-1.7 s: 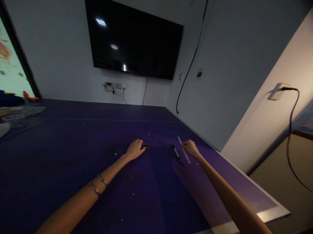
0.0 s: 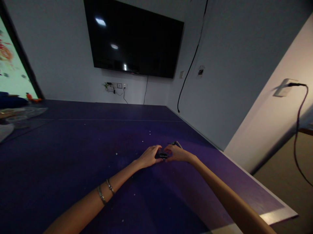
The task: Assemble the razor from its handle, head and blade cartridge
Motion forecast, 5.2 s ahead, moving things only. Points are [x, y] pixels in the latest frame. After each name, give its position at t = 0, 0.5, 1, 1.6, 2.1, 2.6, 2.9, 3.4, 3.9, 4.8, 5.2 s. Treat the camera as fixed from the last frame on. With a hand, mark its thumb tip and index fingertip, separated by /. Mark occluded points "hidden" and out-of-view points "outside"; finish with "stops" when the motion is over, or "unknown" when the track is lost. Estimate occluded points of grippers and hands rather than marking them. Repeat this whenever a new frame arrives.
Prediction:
blade cartridge pack: [163, 155] [190, 148] [188, 149] stops
silver and black razor handle: [177, 152] [177, 152] [177, 152] [177, 152] [177, 152] [177, 152] [177, 152] [177, 152] [176, 151] [175, 149] [153, 147]
black razor head: [174, 144] [174, 144] [174, 144] [174, 144] [174, 144] [174, 144] [174, 144] [174, 144] [173, 144] [172, 143] [150, 138]
left hand: [164, 161]/[163, 148] [143, 153]/[142, 148] [143, 152]/[142, 148] [143, 151]/[142, 148] [126, 146]/[125, 144] [115, 154]/[113, 149] [113, 156]/[113, 150] [113, 156]/[113, 151] [113, 155]/[113, 150] [115, 152]/[116, 147] [147, 146]/[147, 150]
right hand: [166, 162]/[163, 153] [194, 152]/[189, 144] [191, 152]/[186, 146] [190, 149]/[186, 142] [162, 151]/[160, 146] [155, 157]/[155, 151] unknown

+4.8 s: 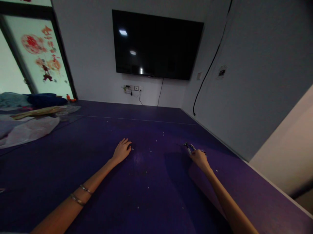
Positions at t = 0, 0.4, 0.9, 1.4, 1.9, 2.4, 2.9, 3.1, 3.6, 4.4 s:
white toothbrush-like stick: [194, 149] [194, 149] [194, 149] [194, 149] [194, 149] [195, 152] [168, 148] [155, 147] [152, 147] [152, 149]
silver and black razor handle: [190, 151] [168, 146] [159, 147] [145, 149] [145, 149] [145, 148] [145, 147] [145, 146] [146, 145] [145, 148]
black razor head: [186, 145] [164, 138] [157, 142] [151, 141] [145, 140] stops
left hand: [131, 147]/[132, 143] [161, 145]/[160, 149] [162, 145]/[159, 151] [147, 144]/[146, 145] [148, 144]/[145, 146] [147, 148]/[144, 150] [146, 148]/[144, 150] [147, 148]/[144, 149] [147, 148]/[145, 149] [141, 140]/[140, 145]
right hand: [191, 155]/[190, 157] [171, 150]/[170, 151] [163, 154]/[161, 152] [190, 153]/[189, 155] [202, 157]/[203, 158] [199, 158]/[202, 161] [168, 151]/[170, 156] [155, 150]/[158, 153] [151, 149]/[154, 151] [183, 149]/[180, 146]

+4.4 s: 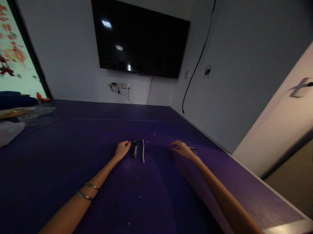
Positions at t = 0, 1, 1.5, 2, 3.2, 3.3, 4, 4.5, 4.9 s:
blade cartridge pack: [194, 151] [193, 150] [176, 146] [151, 148] stops
left hand: [130, 142]/[129, 148] [131, 143]/[129, 149] [131, 144]/[130, 149] [131, 144]/[131, 150] [132, 145]/[131, 150] [132, 145]/[131, 150] [131, 144]/[130, 149] [127, 142]/[129, 143] [123, 144]/[123, 143]
right hand: [174, 149]/[171, 145] [197, 154]/[189, 148] [179, 150]/[173, 143] [154, 151]/[149, 144] [153, 152]/[147, 144] [153, 152]/[148, 144] [155, 146]/[152, 141] [166, 148]/[163, 145] [167, 148]/[163, 145]

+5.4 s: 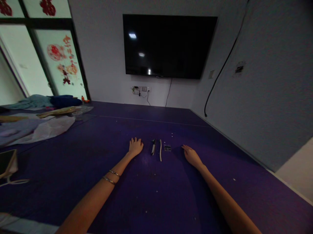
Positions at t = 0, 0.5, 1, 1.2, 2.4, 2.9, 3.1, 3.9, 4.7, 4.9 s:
silver and black razor handle: [153, 149] [153, 149] [154, 148] [153, 149] hidden [142, 145] [141, 145] [141, 144] [144, 145] [144, 145]
black razor head: [153, 141] [153, 141] [154, 141] [154, 141] hidden [145, 139] [145, 140] [145, 137] [149, 141] [149, 141]
left hand: [142, 143]/[140, 140] [142, 142]/[140, 140] [156, 146]/[151, 144] [157, 145]/[152, 143] unknown
right hand: [185, 150]/[181, 147] [184, 151]/[181, 147] [185, 151]/[181, 147] [185, 151]/[181, 147] [185, 151]/[181, 147] [185, 151]/[181, 147] [184, 151]/[181, 147] [185, 150]/[181, 146] [152, 141]/[151, 142] [151, 141]/[151, 142]

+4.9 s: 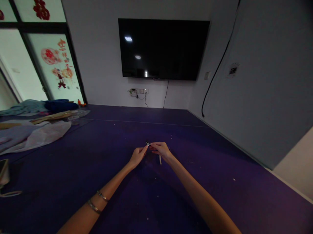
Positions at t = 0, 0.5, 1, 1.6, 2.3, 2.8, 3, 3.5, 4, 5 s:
silver and black razor handle: [143, 149] [143, 148] [142, 148] [142, 149] [145, 151] [145, 151] [146, 152] [146, 151] [149, 148] [153, 144]
black razor head: [148, 144] [148, 143] [146, 142] [147, 142] [148, 144] [149, 144] [149, 144] [150, 144] [153, 141] [157, 137]
left hand: [148, 146]/[144, 155] [147, 146]/[144, 155] [145, 146]/[143, 155] [146, 148]/[144, 155] [148, 149]/[148, 157] [148, 149]/[146, 158] [149, 149]/[148, 157] [149, 149]/[145, 157] [153, 146]/[150, 154] [155, 144]/[155, 149]
right hand: [151, 144]/[150, 145] [150, 143]/[150, 144] [150, 143]/[149, 143] [150, 144]/[149, 143] [152, 145]/[151, 145] [152, 145]/[151, 145] [153, 145]/[151, 145] [154, 146]/[152, 146] [157, 142]/[157, 142] [161, 139]/[160, 139]

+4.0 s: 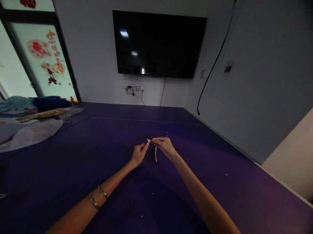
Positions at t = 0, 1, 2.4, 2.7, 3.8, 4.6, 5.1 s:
white toothbrush-like stick: [156, 152] [156, 152] [156, 152] [156, 152] [163, 133] [172, 120] [168, 120]
silver and black razor handle: [145, 146] [148, 142] [141, 130] [143, 132] [148, 135] [149, 141] [149, 142]
black razor head: [149, 138] [153, 135] hidden [145, 146] hidden hidden hidden
left hand: [148, 144]/[146, 152] [151, 142]/[151, 147] [142, 126]/[142, 136] [144, 128]/[143, 137] [147, 133]/[151, 139] [153, 144]/[152, 142] [153, 144]/[153, 142]
right hand: [153, 140]/[152, 140] [156, 136]/[156, 136] [146, 147]/[145, 149] [150, 145]/[149, 145] [167, 139]/[165, 137] [179, 134]/[176, 131] [180, 136]/[176, 132]

